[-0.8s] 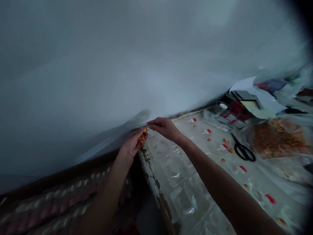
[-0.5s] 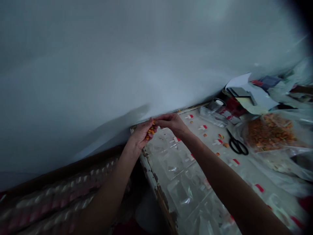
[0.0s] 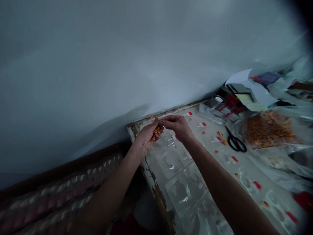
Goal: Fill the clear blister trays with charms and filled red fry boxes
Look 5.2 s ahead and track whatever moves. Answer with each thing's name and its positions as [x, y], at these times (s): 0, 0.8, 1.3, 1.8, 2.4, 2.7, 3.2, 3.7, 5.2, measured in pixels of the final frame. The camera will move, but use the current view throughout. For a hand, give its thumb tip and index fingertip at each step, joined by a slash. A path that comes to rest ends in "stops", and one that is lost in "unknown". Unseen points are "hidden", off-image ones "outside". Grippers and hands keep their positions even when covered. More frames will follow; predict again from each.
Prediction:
handful of miniature burger charms: [157, 133] [144, 136] [153, 140] [161, 141] [161, 152] [165, 152] [175, 158] [171, 183] [193, 182]
miniature burger charm: hidden hidden hidden hidden hidden [179, 146] [200, 164] hidden hidden
left hand: [157, 117]/[160, 123] [141, 127]/[145, 127] [156, 132]/[157, 128] [164, 135]/[164, 131] [160, 141]/[166, 141] [166, 143]/[171, 142] [180, 151]/[184, 149] [176, 173]/[179, 171] [200, 172]/[206, 172]
right hand: [161, 121]/[159, 121] [161, 131]/[162, 130] [160, 136]/[159, 134] [182, 143]/[181, 141] [177, 146]/[175, 143] [179, 148]/[176, 147] [202, 163]/[197, 158] [192, 171]/[189, 171] [210, 208]/[206, 207]

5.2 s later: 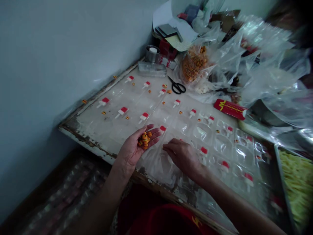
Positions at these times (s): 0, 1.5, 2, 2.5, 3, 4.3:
handful of miniature burger charms: [145, 140] [173, 146] [201, 162] [201, 161] [190, 155] [225, 169]
miniature burger charm: hidden hidden hidden [241, 163] hidden [230, 179]
left hand: [147, 129]/[153, 126] [176, 133]/[185, 134] [202, 148]/[211, 150] [208, 155]/[207, 153] [197, 148]/[194, 149] [227, 166]/[224, 164]
right hand: [165, 148]/[163, 149] [191, 153]/[191, 156] [207, 161]/[204, 157] [233, 164]/[228, 159] [215, 172]/[212, 172] [245, 184]/[242, 183]

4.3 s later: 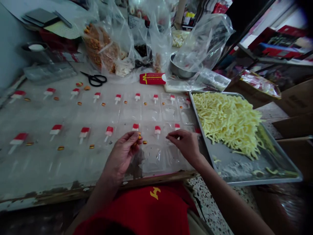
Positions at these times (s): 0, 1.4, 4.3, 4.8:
miniature burger charm: hidden [177, 126] [187, 142] [187, 142]
left hand: [138, 134]/[137, 134] [183, 127]/[180, 128] unknown
right hand: [167, 137]/[167, 137] [187, 129]/[182, 126] unknown

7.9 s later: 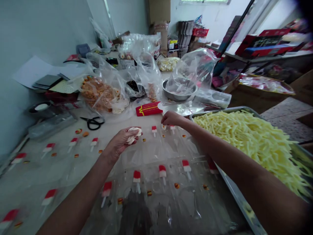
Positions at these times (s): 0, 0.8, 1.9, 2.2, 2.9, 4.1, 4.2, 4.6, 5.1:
handful of fried egg charms: [134, 134] [122, 138] [98, 147] [97, 147] [71, 160] [40, 177] [40, 178] [29, 183] [4, 191]
left hand: [140, 131]/[141, 129] [128, 132]/[129, 129] [104, 139]/[105, 140] [106, 143]/[104, 144] [74, 151]/[77, 152] [45, 170]/[45, 166] [50, 171]/[46, 169] [32, 171]/[31, 173] [10, 181]/[8, 177]
right hand: [166, 124]/[162, 124] [143, 129]/[146, 126] [124, 141]/[124, 141] [104, 139]/[105, 138] [98, 139]/[104, 140] [47, 157]/[54, 157] [36, 169]/[45, 168] [49, 152]/[53, 146] [51, 146]/[61, 145]

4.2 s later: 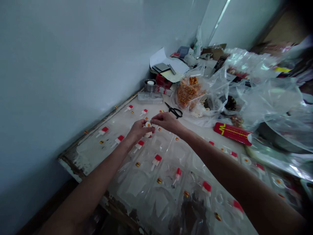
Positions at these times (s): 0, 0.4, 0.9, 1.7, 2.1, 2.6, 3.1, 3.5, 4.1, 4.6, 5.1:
handful of fried egg charms: [149, 129] [140, 126] [131, 122] [121, 119] [121, 117] [113, 114] [88, 124] [89, 141] [63, 157] [69, 153] [73, 149]
fried egg charm: hidden hidden hidden hidden hidden [127, 109] [122, 105] stops
fried egg charm: hidden hidden hidden hidden hidden hidden hidden [94, 132] [96, 125] stops
left hand: [158, 128]/[151, 124] [146, 120]/[143, 121] [137, 118]/[134, 115] [125, 115]/[123, 112] [124, 112]/[124, 112] [116, 108]/[114, 109] [90, 119]/[90, 119] [92, 133]/[95, 132] [66, 147]/[68, 146] [72, 146]/[73, 141] [75, 142]/[76, 138]
right hand: [152, 122]/[152, 124] [152, 114]/[155, 112] [150, 111]/[155, 113] [141, 107]/[139, 107] [139, 106]/[137, 100] [124, 105]/[125, 106] [123, 106]/[122, 106] [93, 134]/[98, 135] [94, 121]/[99, 123] [98, 123]/[96, 126] [98, 124]/[97, 126]

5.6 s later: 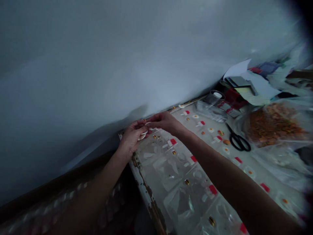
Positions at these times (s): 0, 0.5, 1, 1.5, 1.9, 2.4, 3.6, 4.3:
handful of fried egg charms: [143, 134] [146, 139] [161, 144] [168, 148] [182, 150] [195, 168] hidden hidden
fried egg charm: [147, 124] [164, 133] hidden hidden hidden [167, 132] stops
fried egg charm: hidden hidden [168, 132] [188, 148] [188, 150] hidden hidden [201, 159]
fried egg charm: hidden hidden hidden hidden hidden [217, 178] [200, 174] [200, 174]
left hand: [152, 127]/[146, 124] [151, 137]/[150, 126] [171, 137]/[165, 134] [170, 150]/[169, 136] [185, 153]/[180, 139] [210, 162]/[203, 153] [250, 180]/[243, 173] outside
right hand: [147, 123]/[147, 123] [169, 132]/[166, 134] [169, 132]/[168, 132] [190, 150]/[188, 153] [189, 148]/[189, 147] [224, 183]/[223, 183] [231, 210]/[232, 209] outside/[245, 231]

